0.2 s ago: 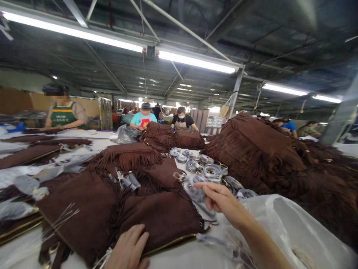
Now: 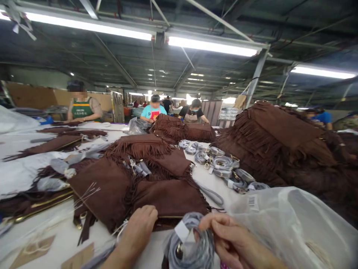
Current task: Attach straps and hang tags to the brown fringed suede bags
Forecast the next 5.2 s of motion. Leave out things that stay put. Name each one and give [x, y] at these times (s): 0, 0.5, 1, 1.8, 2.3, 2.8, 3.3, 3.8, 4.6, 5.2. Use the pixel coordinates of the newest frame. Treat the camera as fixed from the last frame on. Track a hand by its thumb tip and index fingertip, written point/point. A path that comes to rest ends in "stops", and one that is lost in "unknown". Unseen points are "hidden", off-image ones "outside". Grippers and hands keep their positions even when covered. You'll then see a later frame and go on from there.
brown fringed suede bag: [167, 200] [174, 203] [173, 200] [171, 201] [172, 202] [172, 201] [171, 200] [178, 200] stops
coiled strap in plastic wrap: [190, 243] [184, 250] [184, 250] [184, 250] [184, 250] [184, 250] [184, 250] [184, 250] [175, 245] [177, 247]
left hand: [152, 218]/[156, 221] [153, 192]/[153, 201] [151, 194]/[154, 193] [151, 206]/[155, 207] [153, 207]/[156, 204] [151, 207]/[155, 203] [154, 203]/[155, 205] [157, 204]/[155, 207] [151, 222]/[145, 227] [153, 221]/[147, 226]
right hand: [209, 220]/[197, 232] [181, 225]/[176, 235] [159, 204]/[155, 214] [164, 205]/[156, 212] [161, 212]/[158, 196] [159, 212]/[156, 193] [157, 208]/[153, 191] [159, 203]/[157, 203] [162, 218]/[157, 223] [158, 217]/[151, 225]

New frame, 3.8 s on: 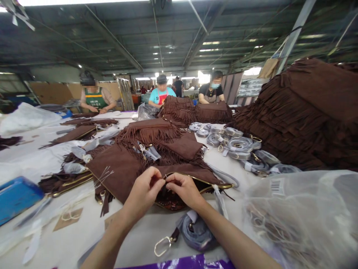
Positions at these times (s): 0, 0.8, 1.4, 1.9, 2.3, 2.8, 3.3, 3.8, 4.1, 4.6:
coiled strap in plastic wrap: [199, 230] [184, 222] [186, 224] [192, 226] [191, 226] [188, 226] [188, 224] [193, 222] [191, 220] [188, 219]
left hand: [164, 185]/[162, 188] [159, 202]/[154, 205] [161, 200]/[156, 204] [163, 200]/[160, 200] [163, 199]/[158, 204] [161, 200]/[156, 206] [158, 205]/[157, 211] [175, 190]/[175, 198] [171, 189]/[166, 198] [166, 193]/[162, 203]
right hand: [167, 184]/[165, 184] [171, 198]/[166, 202] [167, 196]/[161, 203] [167, 196]/[161, 203] [169, 198]/[159, 196] [163, 203]/[164, 201] [169, 195]/[169, 200] [173, 187]/[175, 188] [176, 191]/[173, 183] [170, 189]/[172, 190]

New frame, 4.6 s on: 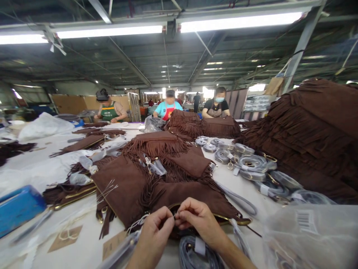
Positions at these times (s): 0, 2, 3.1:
brown fringed suede bag: [193, 204] [190, 206] [185, 207]
left hand: [173, 218]/[169, 229] [165, 211]/[168, 220] [161, 231]/[166, 234]
right hand: [178, 213]/[179, 214] [205, 265]/[202, 263] [243, 216]/[227, 211]

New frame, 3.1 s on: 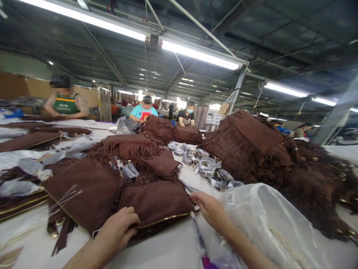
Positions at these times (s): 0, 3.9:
brown fringed suede bag: [156, 204] [165, 209]
left hand: [131, 231]/[136, 233] [139, 179]/[142, 176]

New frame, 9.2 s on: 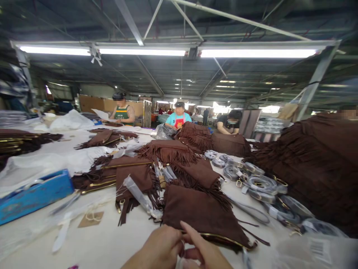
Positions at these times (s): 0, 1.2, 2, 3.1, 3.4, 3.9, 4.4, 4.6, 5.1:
brown paper hang tag with string: hidden [170, 250] [169, 251] [169, 246] [171, 251] [173, 253] [171, 244] [174, 241] [174, 243]
left hand: [178, 247]/[183, 264] [157, 215]/[158, 218] [154, 222]/[157, 221] [155, 214]/[159, 218] [158, 205]/[161, 206] [160, 218]/[161, 223] [161, 207]/[156, 213] [165, 208]/[161, 212] [163, 208]/[161, 216]

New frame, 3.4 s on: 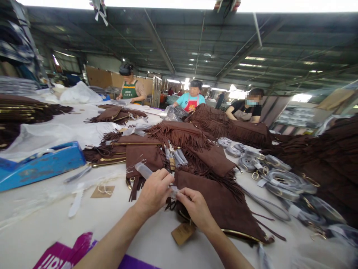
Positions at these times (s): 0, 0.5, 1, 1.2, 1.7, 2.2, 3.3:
brown paper hang tag with string: [182, 233] [183, 235] [185, 230] [187, 227] [186, 228] [187, 227] [189, 196]
left hand: [169, 187]/[172, 189] [170, 199]/[171, 204] [174, 191]/[168, 196] [178, 193]/[173, 195] [176, 192]/[173, 200] [173, 190]/[170, 198] [178, 208]/[175, 212]
right hand: [177, 193]/[178, 203] [177, 193]/[178, 203] [174, 197]/[171, 201] [176, 195]/[175, 202] [177, 193]/[178, 203] [179, 193]/[182, 202] [189, 185]/[188, 185]

